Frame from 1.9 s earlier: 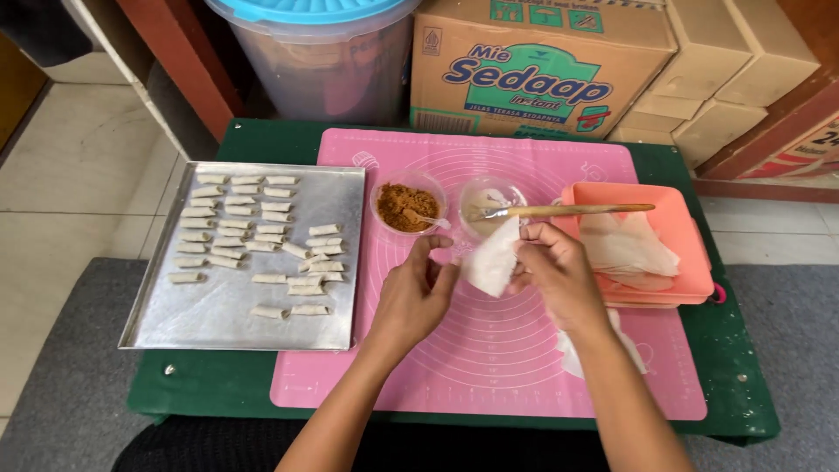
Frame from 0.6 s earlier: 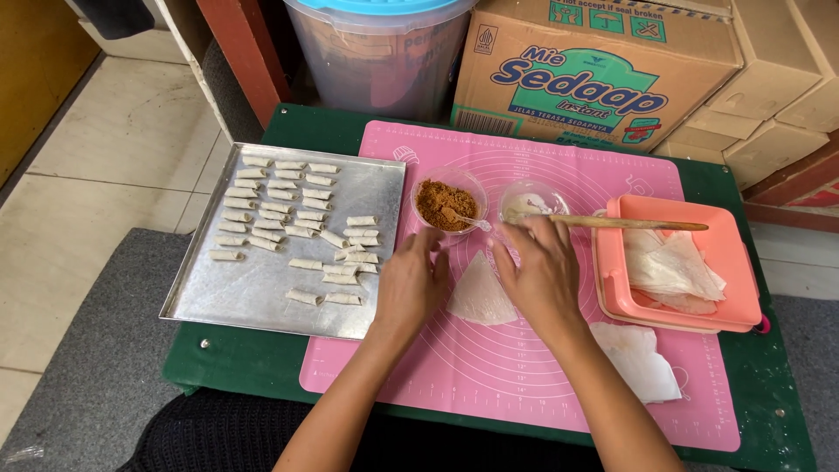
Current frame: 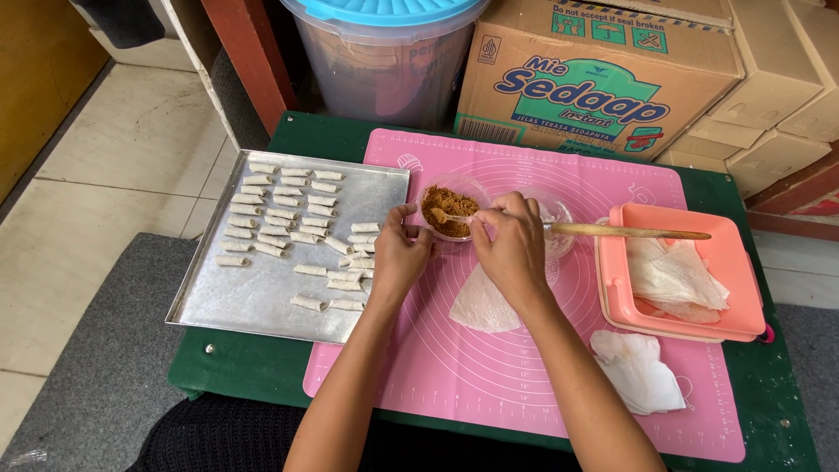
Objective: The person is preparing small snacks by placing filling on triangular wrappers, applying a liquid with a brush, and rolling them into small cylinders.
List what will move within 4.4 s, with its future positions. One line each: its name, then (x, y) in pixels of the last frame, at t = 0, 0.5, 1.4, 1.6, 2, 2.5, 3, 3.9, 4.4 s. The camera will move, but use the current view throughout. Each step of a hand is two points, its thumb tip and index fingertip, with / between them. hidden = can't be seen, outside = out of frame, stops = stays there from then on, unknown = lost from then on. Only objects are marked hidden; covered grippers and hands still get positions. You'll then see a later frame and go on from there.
small clear plastic spoon: (458, 218) (452, 218) (518, 275) (516, 301) (515, 300) (511, 318) (510, 316) (498, 243) (459, 228)
left hand: (429, 230)/(418, 209) (429, 232)/(418, 211) (457, 310)/(462, 301) (463, 323)/(465, 315) (463, 324)/(465, 318) (462, 325)/(465, 319) (463, 326)/(464, 320) (461, 326)/(463, 320) (457, 325)/(461, 313)
right hand: (476, 223)/(477, 224) (466, 220)/(469, 226) (549, 279)/(546, 290) (546, 308)/(541, 311) (545, 308)/(544, 307) (535, 323)/(533, 320) (536, 323)/(535, 321) (519, 249)/(526, 251) (465, 237)/(488, 239)

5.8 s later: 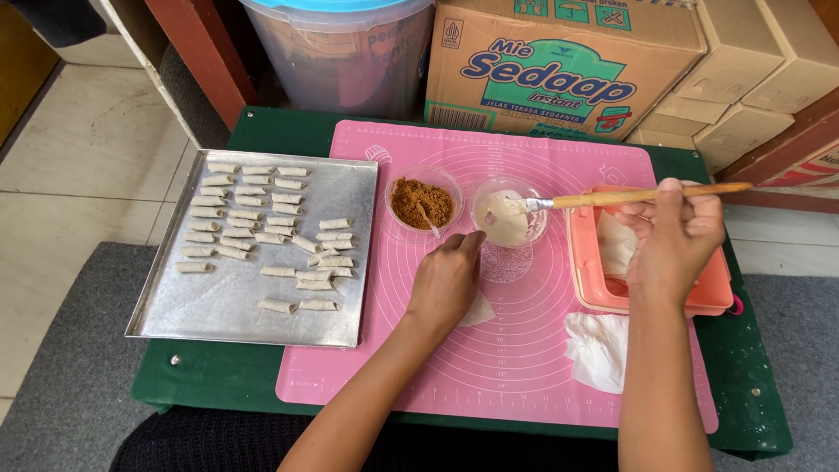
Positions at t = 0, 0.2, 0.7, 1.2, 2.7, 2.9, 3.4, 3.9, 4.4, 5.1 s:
wooden-handled brush: (629, 195) (622, 213) (546, 237) (554, 233) (550, 262) (547, 261) (544, 261) (552, 264) (567, 259) (585, 204)
left hand: (471, 255)/(479, 243) (440, 287)/(446, 273) (423, 313)/(426, 303) (422, 312)/(425, 303) (417, 315)/(423, 302) stops
right hand: (671, 186)/(677, 188) (671, 202)/(668, 203) (584, 221)/(593, 217) (593, 216)/(601, 214) (569, 265)/(587, 263) (564, 266)/(580, 263) (561, 265)/(575, 261) (573, 268)/(589, 267) (594, 261)/(611, 263) (625, 192)/(635, 186)

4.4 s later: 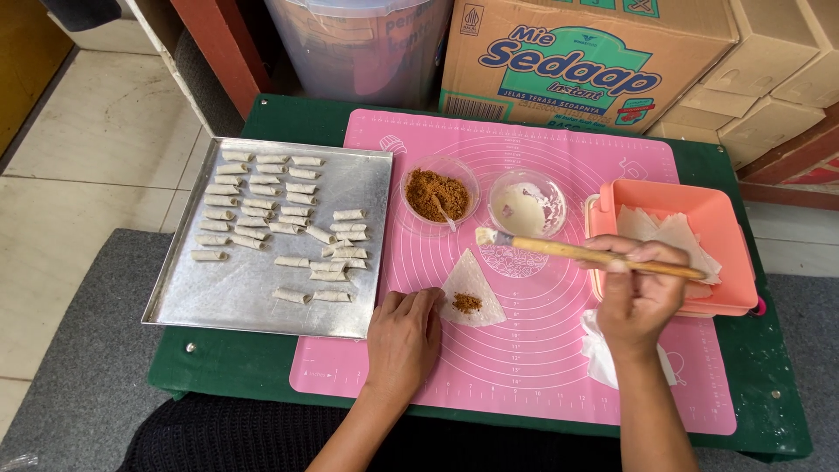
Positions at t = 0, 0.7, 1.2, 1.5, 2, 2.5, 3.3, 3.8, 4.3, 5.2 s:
wooden-handled brush: (590, 254) (606, 199) stops
left hand: (431, 308)/(438, 294) (432, 310)/(440, 296) (436, 306)/(439, 293) (431, 311)/(434, 300) (435, 306)/(429, 307) (437, 302)/(436, 289) (449, 313)/(459, 305) (458, 306)/(456, 303) (462, 307)/(460, 297) (460, 311)/(464, 298)
right hand: (619, 257)/(637, 259) (650, 187)/(660, 180) (686, 197)/(703, 186) (642, 244)/(649, 250) (473, 330)/(470, 321) (474, 331)/(468, 322) (471, 330)/(468, 324) (477, 333)/(470, 327) (497, 318)/(503, 316) (472, 319)/(479, 311)

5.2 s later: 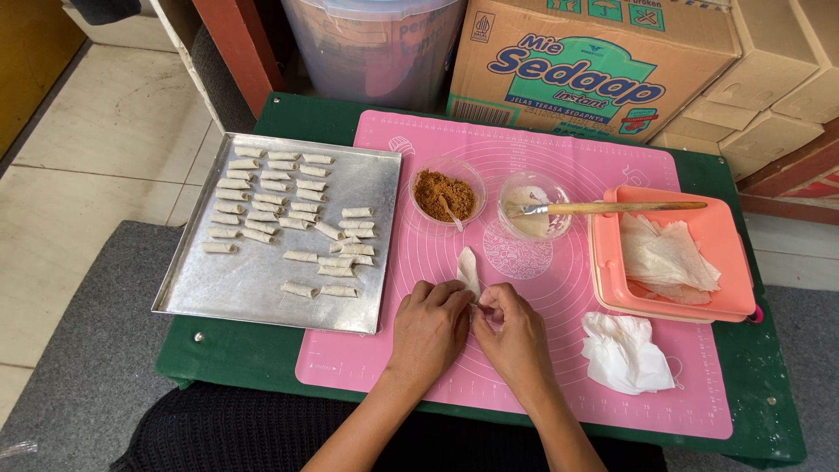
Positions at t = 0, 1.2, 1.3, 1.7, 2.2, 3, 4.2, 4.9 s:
left hand: (466, 308)/(470, 295) (464, 315)/(464, 309) (464, 315)/(463, 310) (464, 306)/(459, 304) (462, 306)/(460, 301) (461, 301)/(458, 301) (458, 295)/(458, 293) (459, 289)/(456, 289)
right hand: (478, 315)/(484, 308) (480, 307)/(478, 308) (480, 309)/(478, 309) (479, 300)/(478, 305) (482, 296)/(481, 295) (478, 297)/(477, 296) (474, 292)/(475, 296) (476, 289)/(474, 292)

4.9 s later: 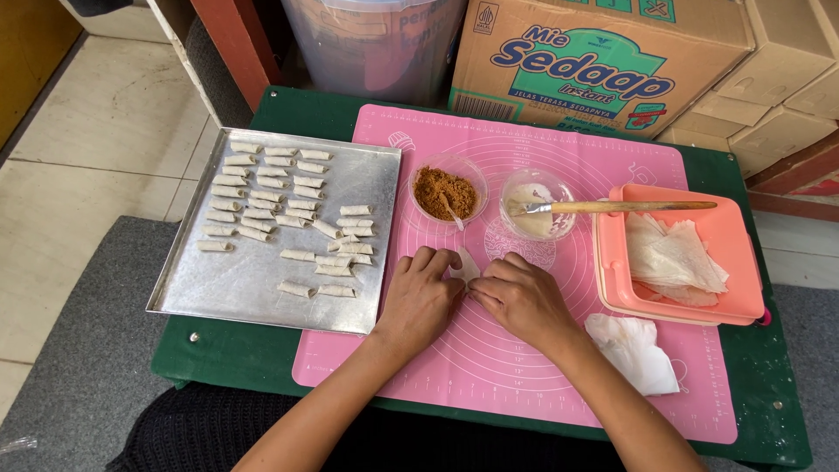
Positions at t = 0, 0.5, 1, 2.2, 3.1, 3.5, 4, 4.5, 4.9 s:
left hand: (460, 291)/(457, 291) (460, 284)/(457, 286) (460, 296)/(460, 292) (460, 287)/(460, 281) (460, 274)/(460, 271) (461, 268)/(461, 268) (453, 262)/(462, 260) (434, 276)/(442, 275) (312, 288)/(317, 264)
right hand: (477, 291)/(475, 295) (473, 289)/(476, 291) (478, 296)/(488, 299) (479, 287)/(488, 295) (478, 280)/(481, 282) (481, 272)/(482, 277) (482, 266)/(479, 268) (458, 292)/(465, 282) (407, 293)/(413, 274)

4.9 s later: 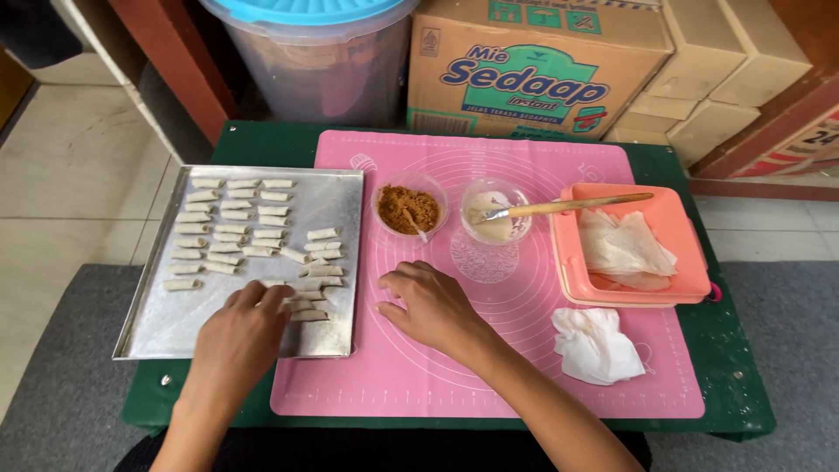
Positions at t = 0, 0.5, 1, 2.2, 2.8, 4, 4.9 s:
small clear plastic spoon: (416, 227) (416, 227) (416, 227) (416, 227) (418, 228) (411, 222) (468, 284)
triangular white wrapper: hidden hidden hidden (442, 278) (435, 296) stops
left hand: (284, 315)/(288, 291) (530, 285)/(533, 274) (596, 252)/(611, 249) (424, 301)/(438, 296) (386, 254)/(384, 233) (377, 234)/(374, 210) (418, 311)/(420, 301)
right hand: (379, 309)/(383, 289) (549, 263)/(554, 259) (634, 258)/(632, 253) (467, 300)/(461, 301) (419, 253)/(435, 241) (420, 226)/(418, 235) (490, 283)/(483, 292)

